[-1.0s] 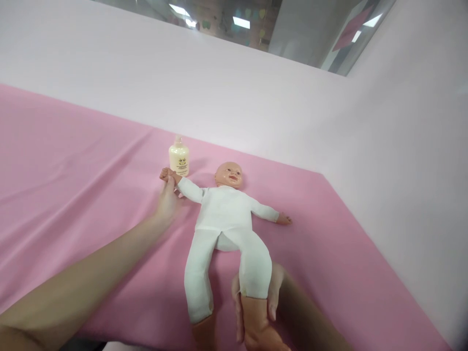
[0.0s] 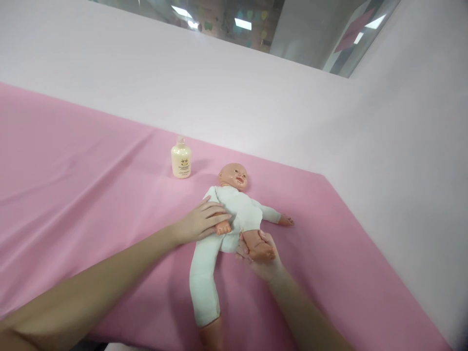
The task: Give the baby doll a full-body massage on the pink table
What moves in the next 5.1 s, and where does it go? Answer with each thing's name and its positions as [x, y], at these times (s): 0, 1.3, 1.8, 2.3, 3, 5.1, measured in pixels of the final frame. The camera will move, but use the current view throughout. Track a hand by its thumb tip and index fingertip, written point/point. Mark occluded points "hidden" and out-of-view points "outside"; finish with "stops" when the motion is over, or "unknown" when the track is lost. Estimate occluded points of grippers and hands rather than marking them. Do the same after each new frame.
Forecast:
left hand: [220, 226]/[231, 218] [170, 181]/[178, 180] [171, 180]/[179, 180] [214, 220]/[223, 209] [218, 227]/[227, 217] [173, 176]/[184, 177]

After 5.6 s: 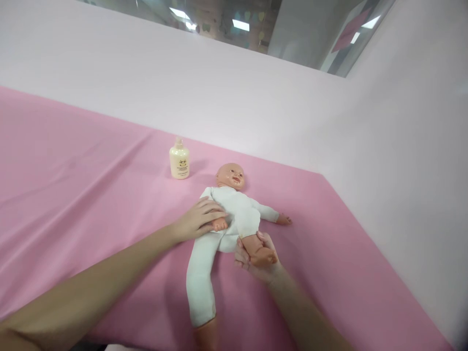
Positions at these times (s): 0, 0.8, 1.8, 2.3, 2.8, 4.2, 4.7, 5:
left hand: [217, 224]/[227, 215] [217, 222]/[227, 213] [169, 182]/[175, 179] [173, 179]/[180, 182] [203, 195]/[202, 186] [173, 177]/[181, 179] [214, 212]/[219, 203] [215, 217]/[223, 208]

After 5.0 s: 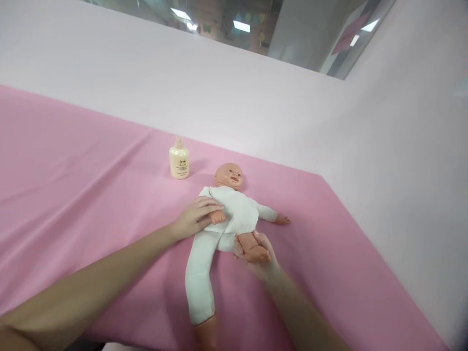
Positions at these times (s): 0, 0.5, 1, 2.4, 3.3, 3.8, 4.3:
left hand: [215, 216]/[222, 208] [178, 180]/[181, 181] [191, 186]/[190, 180] [182, 180]/[183, 179] [215, 220]/[226, 214] [208, 205]/[212, 195] [170, 178]/[172, 180]
right hand: [253, 229]/[237, 239] [244, 315]/[223, 310] [266, 292]/[229, 285] [250, 312]/[223, 302] [245, 240]/[233, 247] [250, 265]/[231, 267] [244, 308]/[224, 293]

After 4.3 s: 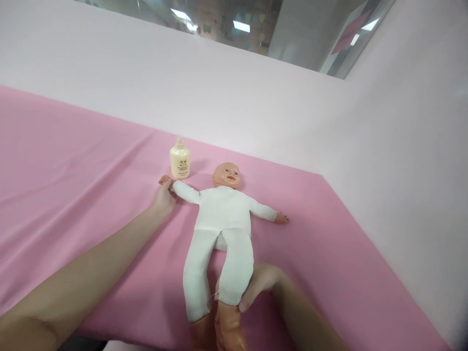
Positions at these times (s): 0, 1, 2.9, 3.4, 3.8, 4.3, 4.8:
left hand: [170, 178]/[172, 180] [177, 176]/[178, 174] [176, 176]/[176, 173] [166, 179]/[170, 178] [167, 177]/[172, 178] [209, 208]/[214, 198] [216, 221]/[225, 215]
right hand: [243, 307]/[223, 292] [238, 267]/[225, 268] [250, 306]/[222, 296] [242, 323]/[210, 307] [244, 330]/[219, 308] [255, 274]/[231, 270] [249, 236]/[238, 243]

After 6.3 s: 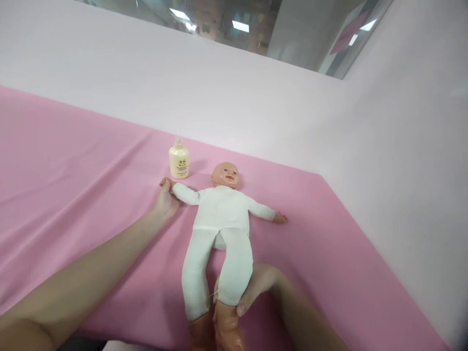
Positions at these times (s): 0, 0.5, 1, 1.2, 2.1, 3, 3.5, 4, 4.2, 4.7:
left hand: [168, 179]/[173, 181] [167, 180]/[173, 180] [191, 184]/[193, 178] [210, 210]/[215, 201] [212, 219]/[222, 212] [170, 177]/[177, 179] [166, 179]/[172, 182] [186, 181]/[189, 179] [203, 197]/[205, 191] [213, 220]/[223, 212]

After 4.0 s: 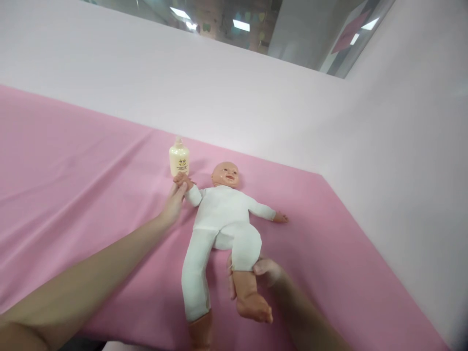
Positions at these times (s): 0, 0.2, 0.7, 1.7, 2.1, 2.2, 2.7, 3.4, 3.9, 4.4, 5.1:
left hand: [186, 181]/[189, 178] [203, 196]/[205, 191] [214, 219]/[223, 212] [204, 200]/[206, 196] [180, 177]/[186, 177] [176, 176]/[184, 178] [167, 177]/[177, 182] [212, 210]/[216, 203] [213, 219]/[224, 211] [210, 208]/[214, 200] [166, 178]/[170, 178]
right hand: [251, 267]/[235, 261] [258, 246]/[235, 255] [255, 228]/[238, 239] [250, 272]/[224, 273] [242, 308]/[213, 292] [240, 305]/[213, 291] [241, 301]/[217, 293] [257, 225]/[238, 242] [254, 223]/[236, 240] [254, 224]/[235, 243] [234, 302]/[221, 300]

